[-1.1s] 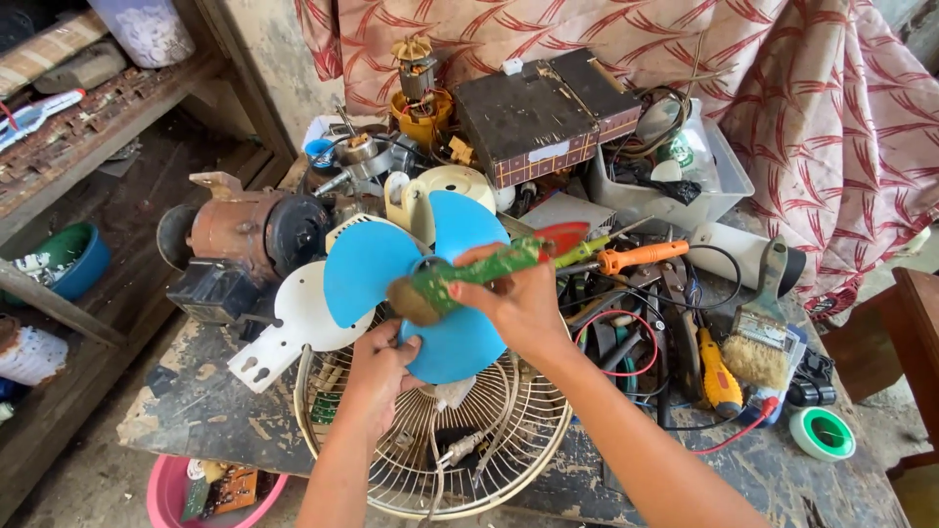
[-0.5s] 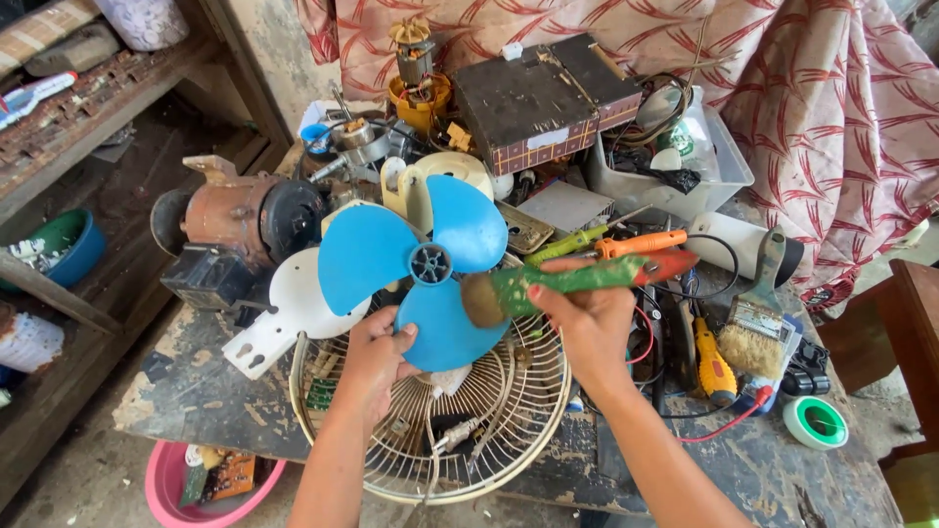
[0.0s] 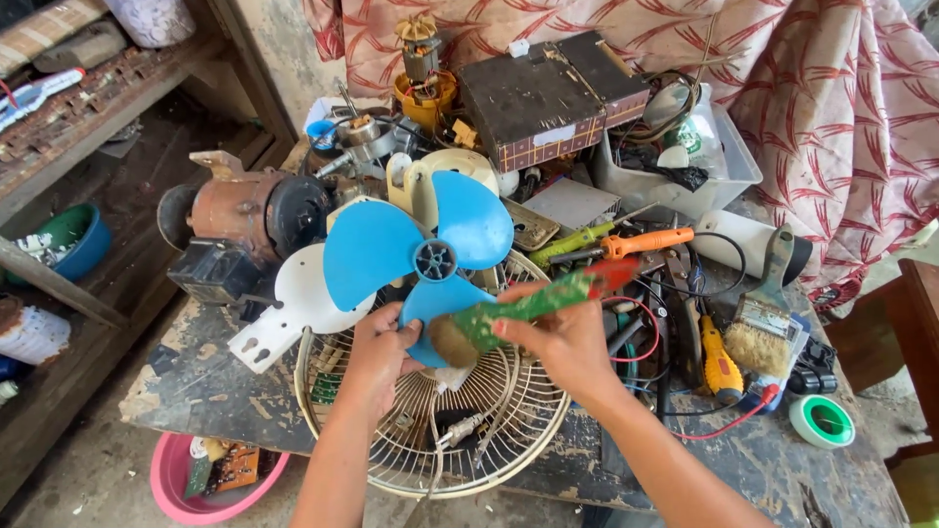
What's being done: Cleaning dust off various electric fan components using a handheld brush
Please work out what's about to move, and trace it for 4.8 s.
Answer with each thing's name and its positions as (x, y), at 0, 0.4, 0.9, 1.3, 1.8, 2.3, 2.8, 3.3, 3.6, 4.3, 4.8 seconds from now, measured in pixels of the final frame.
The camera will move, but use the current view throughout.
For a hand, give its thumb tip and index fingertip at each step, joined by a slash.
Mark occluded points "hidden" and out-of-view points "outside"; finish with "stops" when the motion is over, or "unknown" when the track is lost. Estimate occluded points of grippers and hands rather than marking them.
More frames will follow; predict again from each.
green paintbrush with red tip: (528, 308) (539, 293) (571, 278) (577, 293) (569, 293) (552, 281) (581, 246) (524, 242) (533, 249) (561, 290) (551, 314)
right hand: (502, 313)/(510, 289) (509, 305)/(518, 285) (522, 299)/(529, 280) (538, 305)/(544, 285) (528, 312)/(537, 288) (515, 289)/(523, 272) (531, 258)/(542, 242) (493, 251)/(501, 235) (502, 253)/(511, 239) (523, 305)/(532, 287) (519, 330)/(526, 307)

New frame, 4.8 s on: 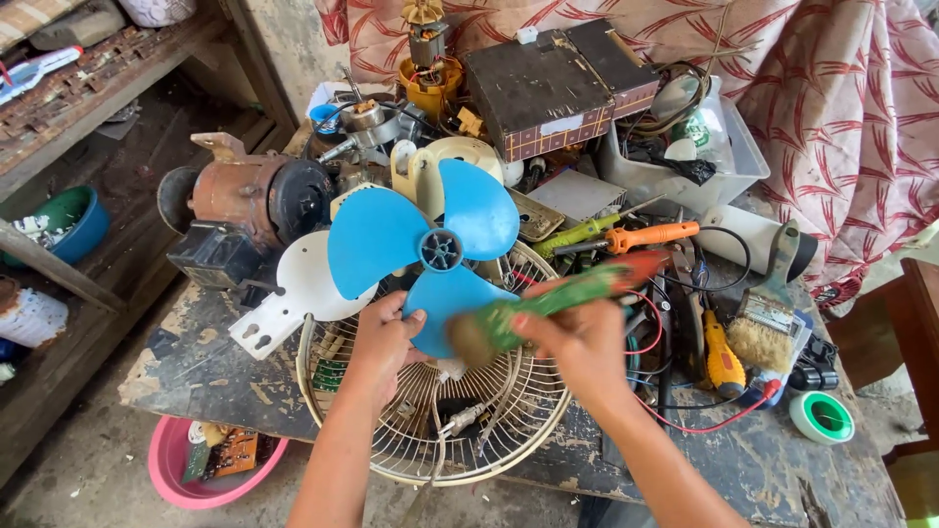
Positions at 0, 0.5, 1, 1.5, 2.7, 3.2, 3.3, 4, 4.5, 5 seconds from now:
blue three-blade fan propeller: (440, 249) (440, 251) (441, 253) (474, 329) (457, 338) stops
green paintbrush with red tip: (555, 301) (543, 299) (589, 288) (638, 292) (568, 276) (524, 291) (523, 296) (505, 225) (527, 223) (601, 277)
left hand: (421, 308)/(424, 292) (422, 312)/(426, 296) (423, 311)/(426, 295) (408, 350)/(428, 332) (466, 367)/(436, 337) stops
right hand: (522, 316)/(530, 294) (509, 318)/(515, 296) (544, 308)/(553, 288) (605, 294)/(614, 280) (520, 301)/(527, 289) (492, 302)/(496, 292) (489, 308)/(493, 300) (470, 242)/(478, 238) (496, 236)/(502, 225) (561, 282)/(570, 278)

